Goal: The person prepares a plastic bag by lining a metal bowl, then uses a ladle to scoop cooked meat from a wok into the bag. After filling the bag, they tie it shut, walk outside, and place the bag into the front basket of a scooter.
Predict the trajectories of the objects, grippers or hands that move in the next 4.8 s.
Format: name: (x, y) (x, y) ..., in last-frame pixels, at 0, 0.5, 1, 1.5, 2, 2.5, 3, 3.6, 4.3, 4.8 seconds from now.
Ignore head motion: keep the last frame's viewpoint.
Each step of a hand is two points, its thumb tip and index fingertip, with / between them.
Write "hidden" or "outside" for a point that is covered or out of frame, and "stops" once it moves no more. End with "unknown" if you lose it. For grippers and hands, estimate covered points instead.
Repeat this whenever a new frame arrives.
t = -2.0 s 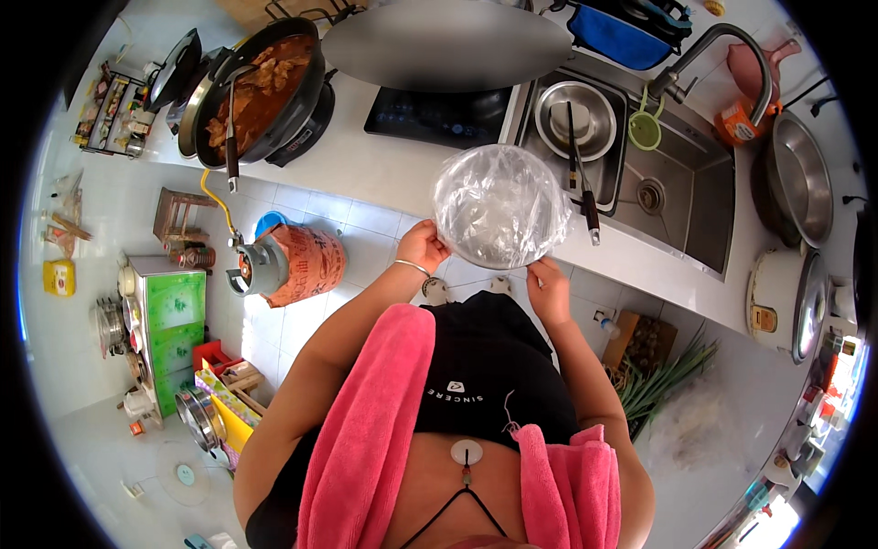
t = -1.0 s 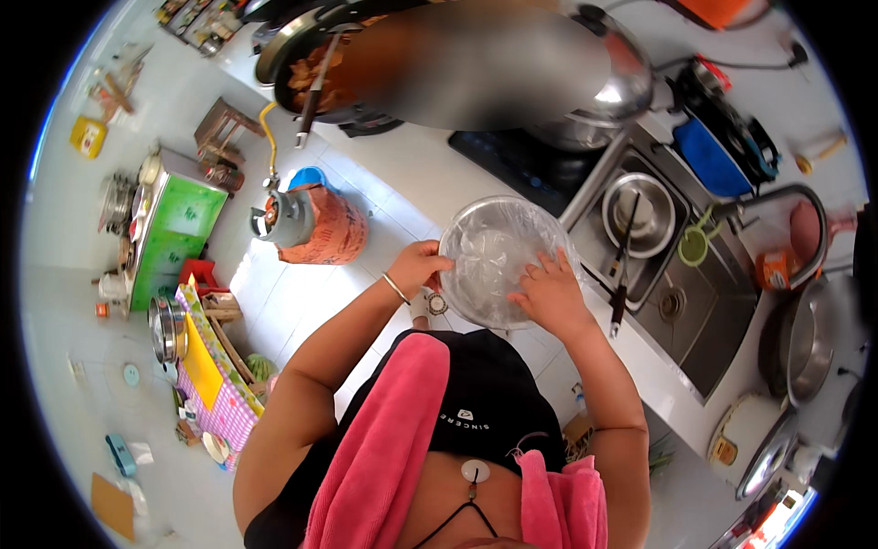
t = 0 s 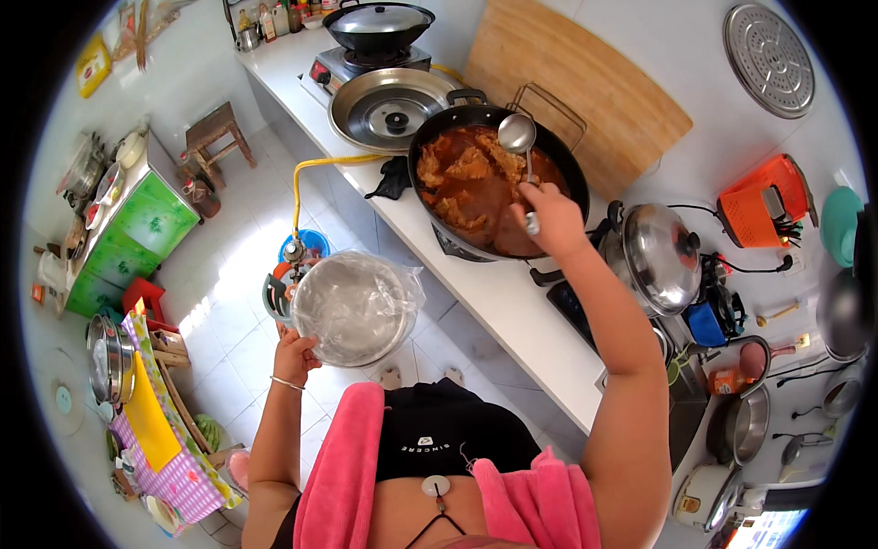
metal bowl lined with clear plastic bag: (353, 309) (355, 294) (328, 280) (321, 272) (317, 281) (309, 268) (319, 265) (344, 214) (306, 217) (312, 230)
steel ladle with dark handle: (528, 167) (572, 183) (583, 214) (592, 227) (579, 220) (581, 219) (589, 224) (591, 212) (576, 228) (575, 226)
chunk of braised meat: hidden hidden hidden hidden (530, 202) (516, 205) (529, 201) (521, 192) (524, 218) (513, 212)
left hand: (313, 339)/(315, 336) (314, 330)/(317, 321) (286, 321)/(288, 317) (281, 312)/(281, 311) (277, 324)/(276, 324) (269, 315)/(269, 314) (272, 311)/(274, 308) (282, 254)/(286, 251) (254, 260)/(257, 258) (261, 269)/(264, 265)
right hand: (517, 215)/(526, 196) (590, 230)/(584, 222) (594, 226)/(591, 216) (617, 273)/(611, 262) (609, 267)/(599, 254) (618, 224)/(610, 215) (635, 229)/(627, 220) (647, 210)/(637, 202) (600, 262)/(595, 247) (611, 243)/(606, 229)

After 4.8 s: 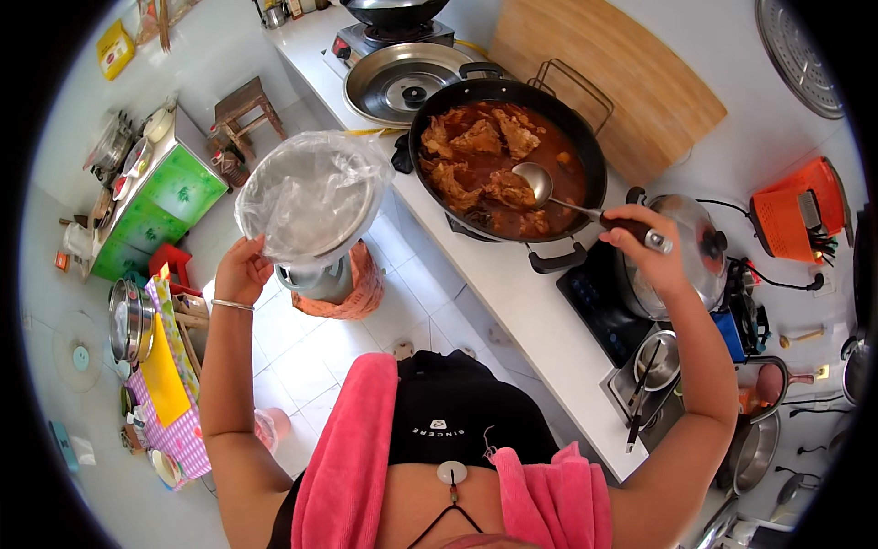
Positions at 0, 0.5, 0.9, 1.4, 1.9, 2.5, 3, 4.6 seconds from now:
metal bowl lined with clear plastic bag: (310, 200) (333, 172) (337, 163) (355, 147) (412, 145) (416, 161) (407, 181) (331, 224)
steel ladle with dark handle: (582, 210) (574, 216) (563, 212) (594, 200) (627, 140) (491, 210) (584, 153) (583, 216)
chunk of braised meat: (509, 189) (499, 188) (487, 176) (511, 153) (498, 106) (420, 176) (407, 191) (340, 232)
left hand: (258, 237)/(262, 233) (273, 208)/(279, 203) (278, 195)/(283, 192) (298, 173)/(299, 175) (355, 157)/(356, 156) (356, 180)/(357, 180) (328, 189)/(330, 191) (270, 254)/(271, 257)
right hand: (619, 232)/(615, 216) (608, 249)/(606, 231) (612, 220)/(603, 209) (650, 207)/(641, 195) (714, 133)/(690, 124) (550, 305)/(522, 280) (685, 140)/(656, 134) (617, 205)/(611, 200)

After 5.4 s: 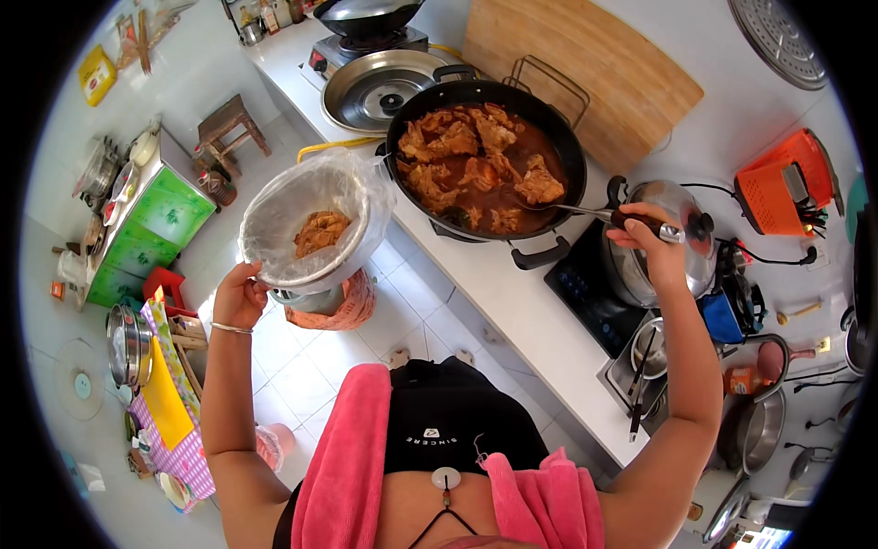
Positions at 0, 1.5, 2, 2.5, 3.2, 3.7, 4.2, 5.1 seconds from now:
metal bowl lined with clear plastic bag: (311, 224) (299, 220) (296, 229) (309, 228) (305, 231) (305, 220) (314, 198) (337, 167)
steel ladle with dark handle: (586, 211) (545, 181) (486, 199) (502, 210) (501, 206) (510, 202) (508, 194) (585, 169)
chunk of braised meat: (321, 232) (309, 228) (307, 235) (317, 236) (315, 236) (313, 226) (320, 206) (344, 173)
chunk of braised meat: (431, 185) (431, 185) (431, 185) (431, 185) (437, 193) (437, 170) (431, 168) (490, 136)
left hand: (253, 262)/(258, 262) (242, 262)/(246, 263) (243, 272)/(249, 270) (253, 269)/(258, 267) (251, 270)/(257, 267) (251, 262)/(257, 258) (257, 237)/(260, 238) (277, 197)/(281, 198)
right hand: (631, 221)/(626, 210) (582, 243)/(570, 219) (524, 260)/(506, 243) (553, 279)/(537, 264) (532, 232)/(524, 215) (556, 201)/(547, 191) (560, 196)/(551, 186) (658, 171)/(645, 158)

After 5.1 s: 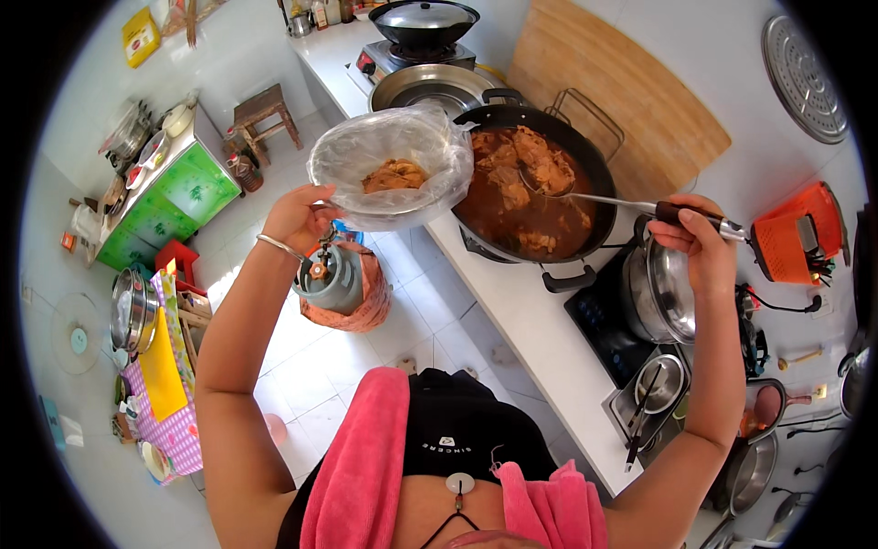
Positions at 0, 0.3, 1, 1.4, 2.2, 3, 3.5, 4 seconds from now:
metal bowl lined with clear plastic bag: (390, 169) (409, 169) (415, 206) (412, 197) (353, 196) (350, 215) stops
steel ladle with dark handle: (624, 203) (636, 153) (511, 203) (542, 188) (563, 229) (583, 249) (580, 247) (578, 218)
chunk of braised meat: (395, 176) (414, 179) (432, 217) (430, 208) (368, 204) (365, 225) stops
chunk of braised meat: (545, 162) (513, 117) (421, 181) (409, 180) (344, 180) (341, 201) stops
left hand: (327, 187)/(329, 189) (345, 186)/(348, 189) (347, 215)/(344, 216) (344, 216)/(346, 214) (293, 225)/(298, 221) (289, 245)/(293, 242) stops
right hand: (687, 212)/(677, 199) (724, 160)/(702, 146) (582, 296)/(554, 270) (618, 261)/(608, 230) (598, 300)/(588, 283) (615, 290)/(606, 273) (615, 319)/(603, 296) (589, 279)/(583, 264)

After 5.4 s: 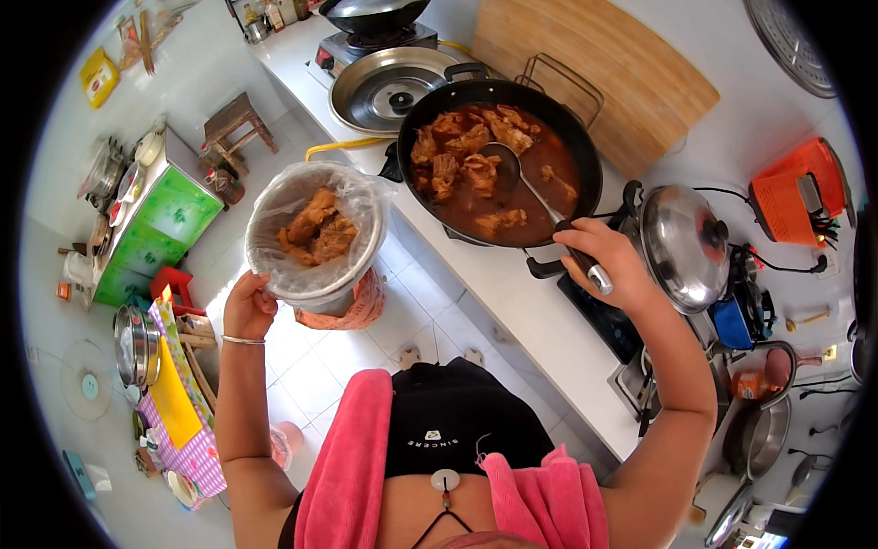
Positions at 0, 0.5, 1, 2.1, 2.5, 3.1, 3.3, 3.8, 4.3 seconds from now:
metal bowl lined with clear plastic bag: (316, 233) (310, 240) (309, 245) (315, 246) (318, 246) (327, 248) (335, 248) (354, 244) (357, 238)
steel ladle with dark handle: (545, 205) (547, 198) (583, 174) (587, 194) (598, 190) (576, 190) (554, 199) (547, 191) (444, 209)
chunk of braised meat: (333, 240) (327, 248) (327, 253) (333, 253) (336, 253) (345, 257) (353, 257) (372, 253) (374, 253)
chunk of braised meat: (311, 217) (306, 225) (304, 231) (311, 231) (314, 231) (320, 234) (328, 234) (342, 233) (330, 239)
chunk of braised meat: hidden hidden hidden hidden (536, 162) (504, 167) (470, 175) (447, 168) (332, 221)
left hand: (263, 272)/(265, 269) (261, 283)/(263, 279) (260, 289)/(263, 282) (264, 285)/(267, 282) (267, 288)/(270, 283) (275, 291)/(279, 285) (285, 289)/(286, 284) (308, 283)/(310, 273) (309, 269)/(312, 264)
right hand: (573, 259)/(565, 237) (583, 273)/(565, 248) (611, 255)/(593, 229) (616, 191)/(611, 184) (640, 194)/(635, 185) (626, 194)/(619, 183) (612, 200)/(605, 189) (626, 193)/(613, 177) (523, 204)/(509, 182)

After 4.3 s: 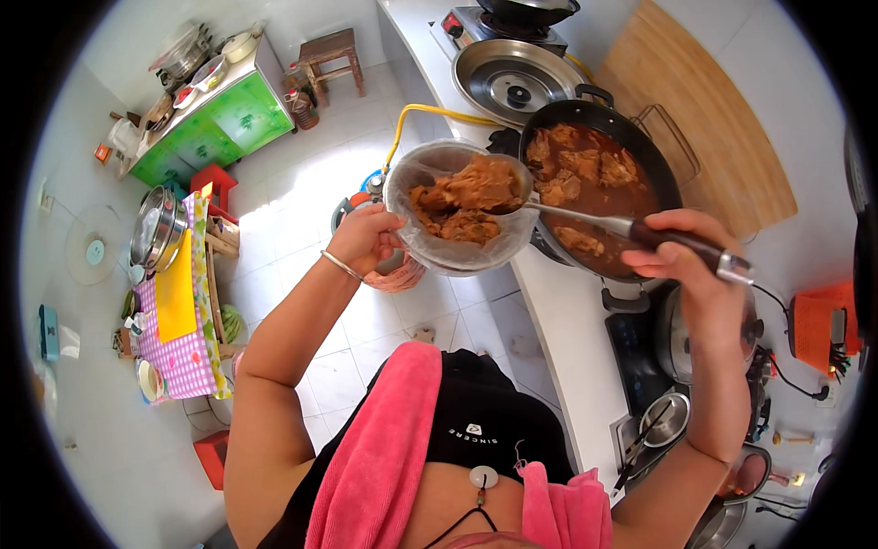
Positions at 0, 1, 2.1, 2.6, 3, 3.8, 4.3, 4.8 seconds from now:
metal bowl lined with clear plastic bag: (460, 207) (466, 216) (536, 153) (566, 152) (592, 165) (567, 148) (556, 143) (568, 149)
steel ladle with dark handle: (597, 220) (677, 252) (702, 256) (748, 242) (739, 219) (699, 253) (680, 253) (731, 260)
chunk of braised meat: (471, 228) (479, 238) (549, 175) (578, 171) (602, 184) (583, 165) (572, 160) (581, 165)
chunk of braised meat: (432, 198) (475, 200) (545, 142) (568, 143) (593, 158) (577, 140) (564, 134) (573, 140)
chunk of braised meat: (483, 183) (429, 204) (498, 133) (532, 129) (562, 140) (539, 123) (525, 118) (539, 123)
left hand: (399, 218)/(403, 214) (396, 228)/(402, 220) (461, 145)/(461, 145) (511, 142)/(506, 142) (547, 152)/(539, 151) (517, 135)/(509, 133) (502, 127)/(496, 127) (521, 134)/(512, 132)
right hand: (667, 245)/(658, 221) (699, 290)/(701, 274) (739, 281)/(735, 270) (797, 269)/(789, 256) (792, 242)/(782, 226) (699, 286)/(704, 270) (709, 272)/(707, 263) (769, 282)/(764, 272)

